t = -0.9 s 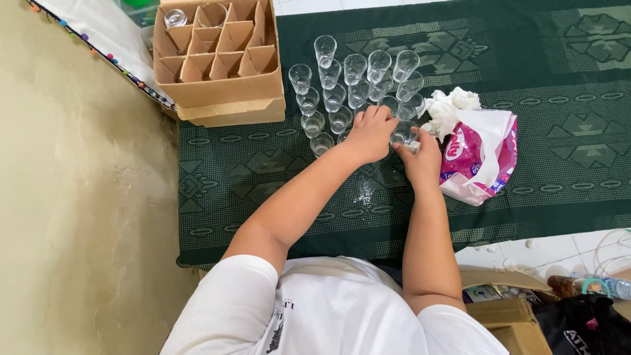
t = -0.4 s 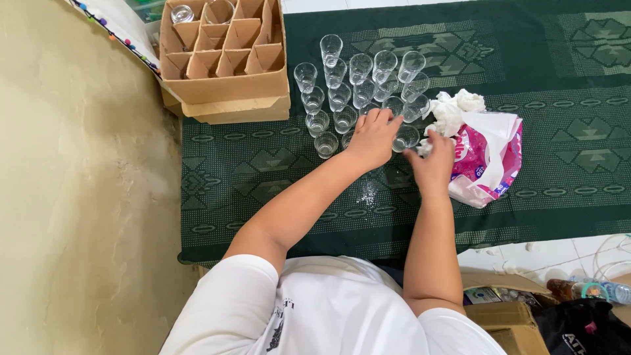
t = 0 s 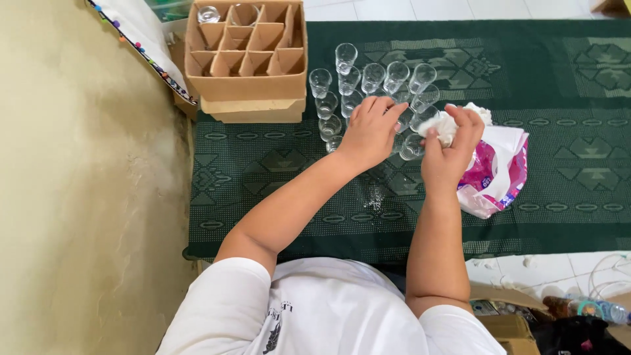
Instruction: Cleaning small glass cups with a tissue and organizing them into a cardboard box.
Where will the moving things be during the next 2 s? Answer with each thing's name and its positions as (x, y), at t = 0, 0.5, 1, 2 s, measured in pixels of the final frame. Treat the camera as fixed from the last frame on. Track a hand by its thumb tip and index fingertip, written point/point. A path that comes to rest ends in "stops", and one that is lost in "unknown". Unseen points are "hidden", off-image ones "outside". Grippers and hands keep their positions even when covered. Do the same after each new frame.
small crumpled white tissue: (440, 126) (341, 80) hidden hidden
left hand: (396, 120)/(406, 104) (311, 69)/(311, 46) (243, 34)/(244, 31) (252, 37)/(254, 40)
right hand: (433, 129)/(448, 106) (326, 78)/(319, 72) (260, 34)/(258, 29) (267, 40)/(271, 42)

